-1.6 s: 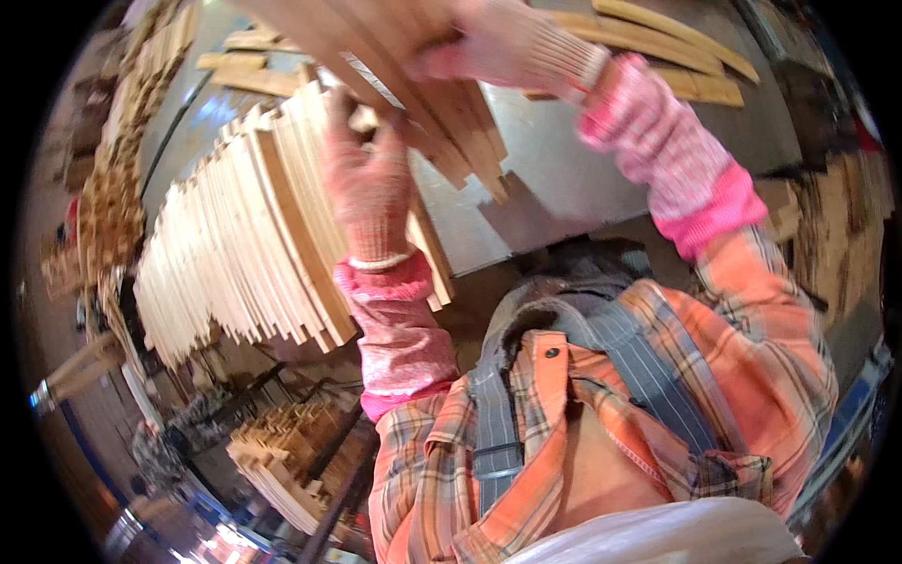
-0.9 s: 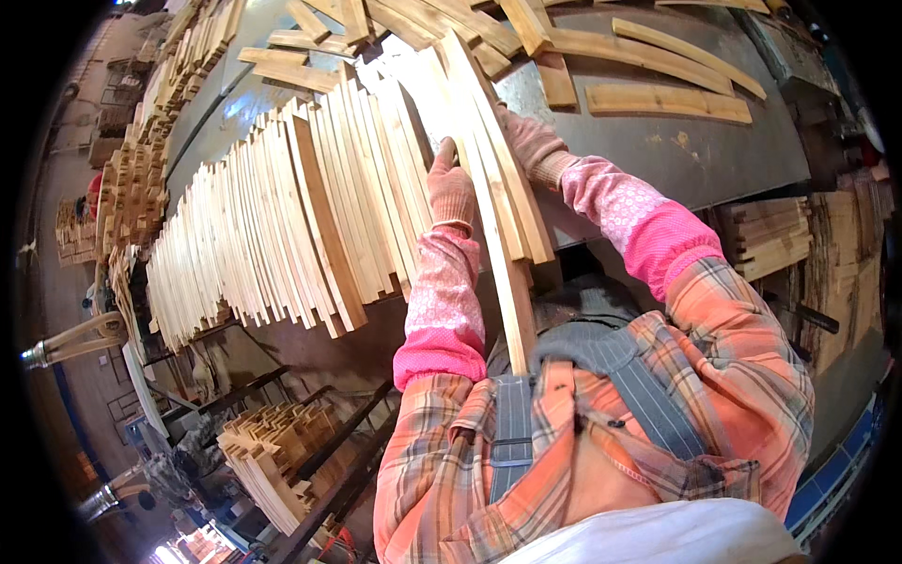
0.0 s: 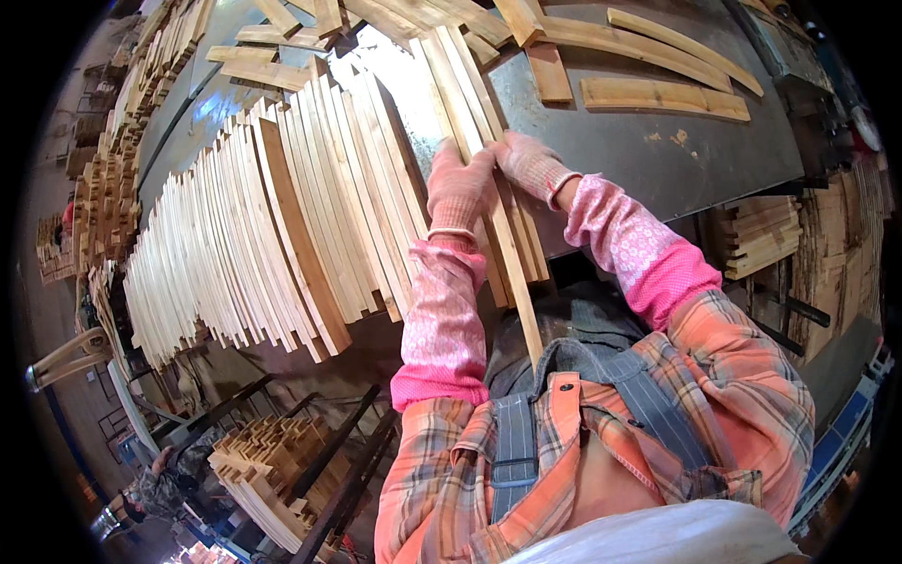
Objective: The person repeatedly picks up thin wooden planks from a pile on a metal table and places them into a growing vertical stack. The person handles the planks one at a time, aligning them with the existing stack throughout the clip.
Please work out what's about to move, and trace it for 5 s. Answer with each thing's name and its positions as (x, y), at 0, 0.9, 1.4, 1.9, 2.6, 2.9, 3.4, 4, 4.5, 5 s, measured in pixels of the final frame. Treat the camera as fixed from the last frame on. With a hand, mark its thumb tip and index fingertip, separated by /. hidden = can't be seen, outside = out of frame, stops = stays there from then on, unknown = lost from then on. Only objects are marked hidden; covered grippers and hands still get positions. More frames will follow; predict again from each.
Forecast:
bundle of pale wooden planks: (476, 162) (308, 195) (303, 203) (303, 203) (303, 203) (303, 203) (303, 203) (303, 203) (303, 203) hidden
pair of long curved planks: (645, 70) (645, 70) (645, 70) (667, 99) (644, 53) (627, 62) (510, 139) (463, 187) (428, 172) (426, 172)
small bunch of wooden planks: (536, 39) (536, 39) (536, 39) outside (530, 11) (545, 70) (455, 183) (441, 203) (403, 176) (402, 178)
left hand: (479, 149)/(448, 151) (300, 229)/(283, 227) (331, 172)/(292, 163) (518, 17)/(465, 12) (534, 28)/(507, 26) (559, 117)/(560, 114) (504, 259)/(484, 223) (490, 262)/(458, 249) (471, 245)/(434, 219) outside
right hand: (483, 148)/(502, 148) (309, 231)/(318, 230) (550, 78)/(550, 55) (691, 108)/(672, 70) (651, 53)/(641, 67) (636, 56)/(610, 73) (514, 140)/(505, 149) (449, 171)/(465, 177) (452, 168)/(458, 171) outside/(547, 1)

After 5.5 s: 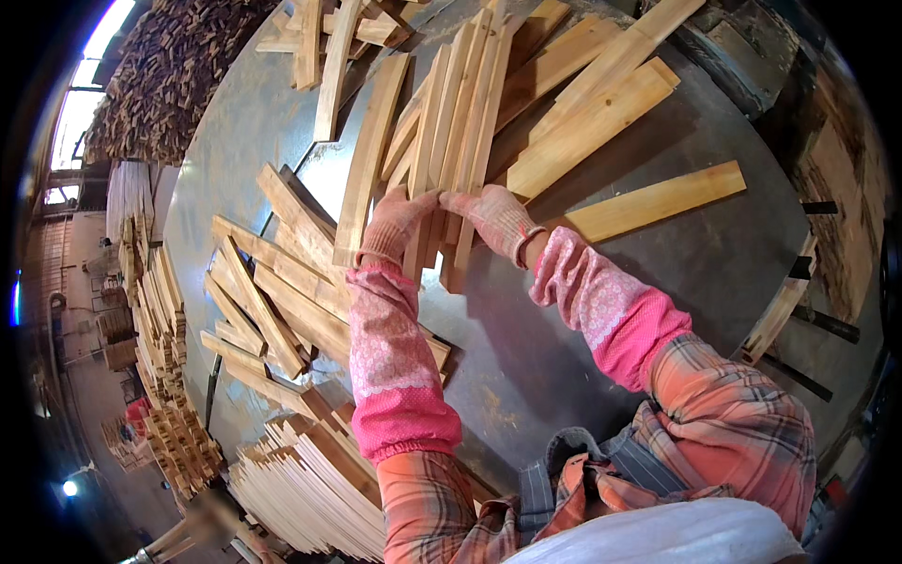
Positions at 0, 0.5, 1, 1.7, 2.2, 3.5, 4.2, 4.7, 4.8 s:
bundle of curved wooden planks: (458, 141) (517, 357) (550, 431) (494, 522) (590, 428) (473, 460) (383, 488) (410, 465) (415, 467)
left hand: (436, 193)/(426, 200) (558, 414)/(529, 380) (544, 426)/(529, 411) (518, 528)/(444, 522) (525, 494)/(502, 481) (476, 506)/(438, 485) (416, 560)/(390, 539) (441, 517)/(426, 503) (437, 514)/(423, 502)
right hand: (448, 199)/(449, 212) (565, 409)/(565, 382) (562, 430)/(564, 409) (533, 483)/(530, 446) (577, 370)/(570, 348) (478, 498)/(487, 471) (411, 501)/(413, 482) (422, 499)/(426, 468) (423, 497)/(429, 476)

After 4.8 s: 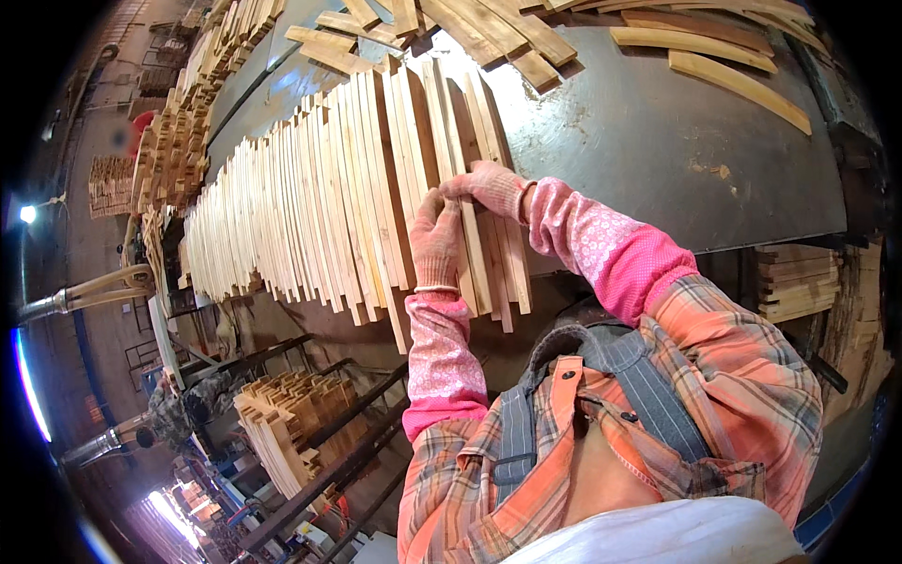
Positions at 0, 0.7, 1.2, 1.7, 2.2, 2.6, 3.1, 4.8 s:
bundle of curved wooden planks: (437, 190) (411, 200) (399, 199) (399, 199) hidden hidden hidden hidden
thin pale wooden plank: hidden (429, 190) (393, 162) (330, 233) (331, 240) stops
bunch of curved wooden planks: hidden outside outside outside outside outside outside (617, 165)
left hand: (457, 202)/(447, 187) (424, 256)/(393, 246) (445, 255)/(425, 243) (341, 240)/(319, 233) (496, 48)/(470, 59) outside (636, 8)/(622, 11) (649, 211)/(608, 186)
right hand: (448, 188)/(461, 184) (431, 214)/(441, 208) (398, 213)/(412, 189) (514, 98)/(525, 76) (544, 68)/(553, 51) (601, 22)/(607, 30) outside/(636, 19) (624, 232)/(633, 235)

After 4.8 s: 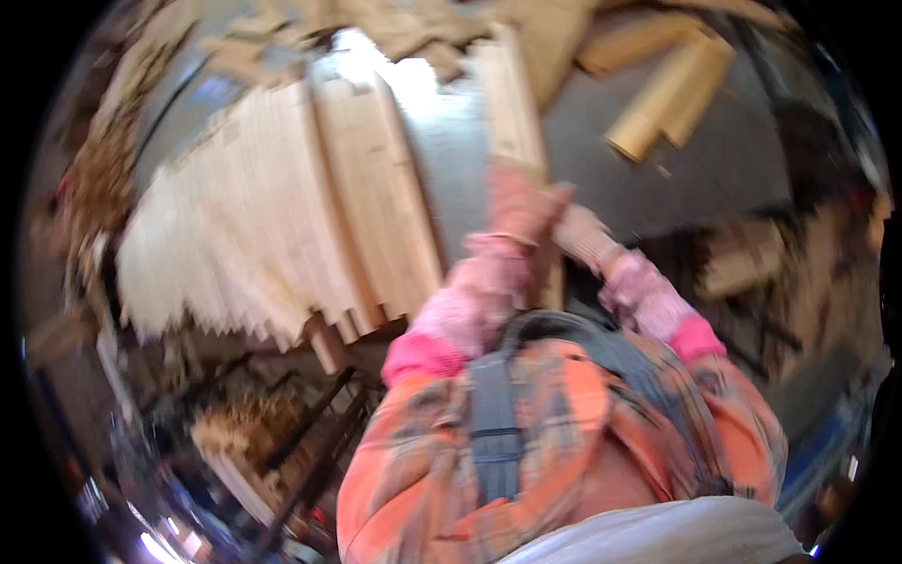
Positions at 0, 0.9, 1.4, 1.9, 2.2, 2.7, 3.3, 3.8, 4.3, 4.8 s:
bunch of curved wooden planks: (519, 155) (387, 207) (352, 205) (333, 240) (356, 187) hidden hidden hidden hidden hidden
few broad wooden planks: hidden (528, 43) (528, 43) (528, 43) (528, 43) outside (597, 10) (543, 71) (517, 80) (533, 82)
pair of yellowish curved planks: (679, 92) (679, 92) (679, 92) (679, 92) (679, 92) (679, 92) (679, 92) (679, 92) (642, 85) (604, 44)
left hand: (558, 198)/(512, 176) (383, 182)/(395, 160) (385, 183)/(315, 183) (279, 241)/(263, 229) (375, 154)/(354, 127) (480, 15)/(466, 14) (550, 59)/(540, 63) (538, 159)/(480, 130) (530, 146)/(474, 113) (539, 139)/(487, 107)
right hand: (534, 221)/(545, 222) (500, 217)/(505, 187) (403, 235)/(397, 205) (367, 252)/(373, 244) (463, 127)/(490, 106) (519, 48)/(557, 42) (574, 70)/(563, 73) (547, 129)/(546, 135) (630, 81)/(671, 92) (570, 47)/(578, 65)

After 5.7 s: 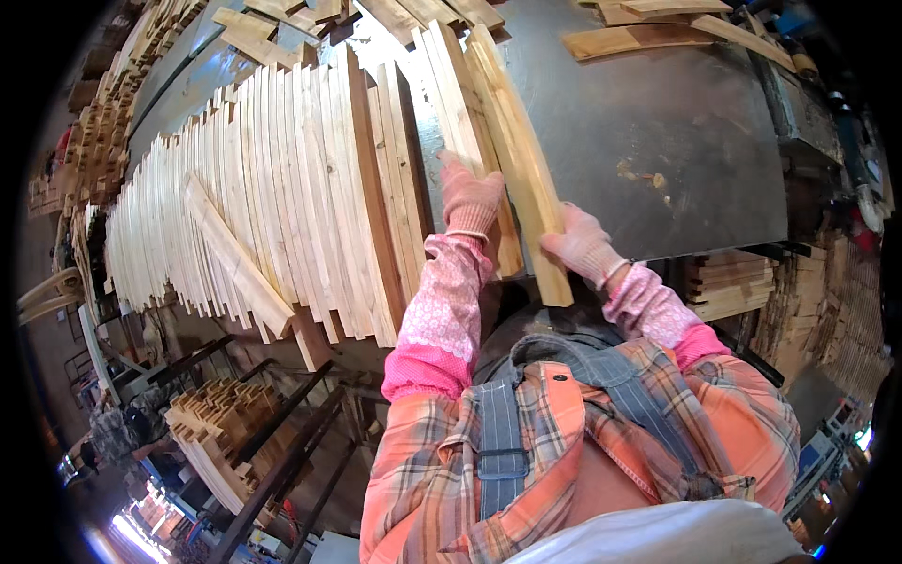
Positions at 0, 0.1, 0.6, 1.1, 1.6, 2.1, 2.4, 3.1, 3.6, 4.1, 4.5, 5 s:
few broad wooden planks: (465, 141) (462, 153) (426, 179) (432, 184) (432, 184) hidden hidden hidden hidden hidden hidden hidden
pair of yellowish curved planks: (519, 162) (515, 174) (461, 176) (484, 195) (462, 189) (445, 179) stops
pair of flat wooden planks: outside outside outside outside outside outside outside outside (431, 11) (497, 104) (513, 176) (497, 193)
bunch of tan wooden planks: outside outside outside outside outside outside outside outside outside (548, 67) (549, 170) (530, 187)
left hand: (491, 187)/(433, 161) (487, 194)/(426, 170) (433, 242)/(407, 224) (500, 337)/(480, 332) (475, 334)/(477, 333) (452, 30)/(438, 38) (426, 15)/(398, 33) (477, 20)/(457, 35) (466, 47)/(446, 58) (538, 179)/(511, 166) (541, 254)/(514, 233) (523, 323)/(509, 308)
right hand: (548, 245)/(553, 224) (533, 251)/(542, 230) (482, 230)/(490, 219) (488, 175)/(490, 177) (473, 210)/(482, 203) outside outside (535, 11)/(546, 21) outside (609, 188)/(608, 147) (572, 245)/(565, 222) (521, 223)/(527, 213)

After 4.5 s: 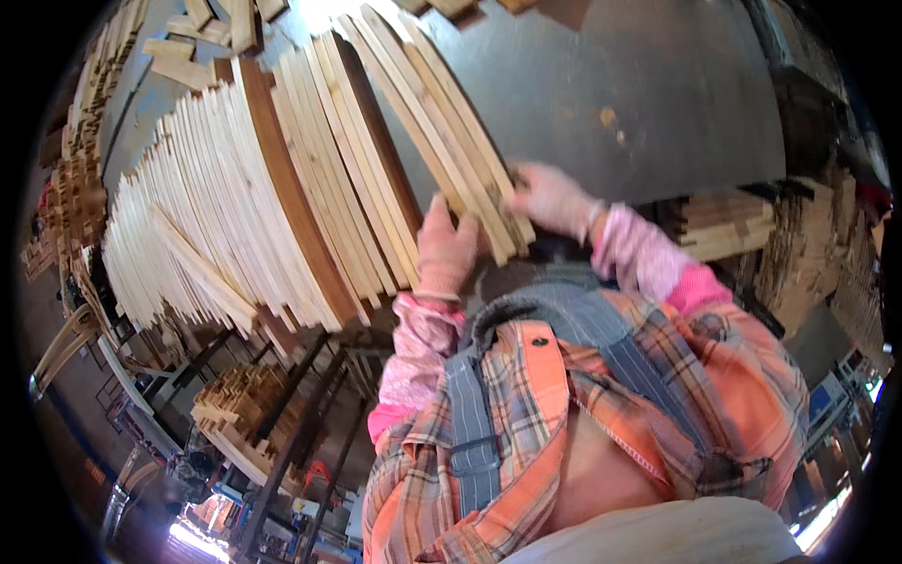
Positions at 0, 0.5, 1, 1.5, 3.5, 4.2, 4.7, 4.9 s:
pair of flat wooden planks: (423, 141) (417, 155) (378, 152) (378, 152) (378, 152) (378, 152) hidden hidden
bunch of tan wooden planks: (462, 127) (447, 147) (451, 139) (458, 134) (371, 101) stops
bark-edged wooden plank: hidden hidden (428, 164) (434, 168) (285, 56) (185, 242) (203, 261) (210, 269)
single curved wooden plank: hidden hidden hidden hidden outside outside (441, 60) (395, 92)
left hand: (474, 215)/(446, 195) (461, 289)/(450, 272) (451, 268)/(462, 260) (426, 252)/(456, 237) (320, 72)/(314, 68) (215, 222)/(200, 219) (448, 65)/(395, 38) (449, 131)/(403, 99)
right hand: (506, 202)/(501, 175) (450, 184)/(462, 169) (475, 175)/(477, 164) (478, 179)/(476, 168) (378, 60)/(367, 36) (403, 1)/outside (520, 176)/(508, 130) (482, 128)/(478, 121)

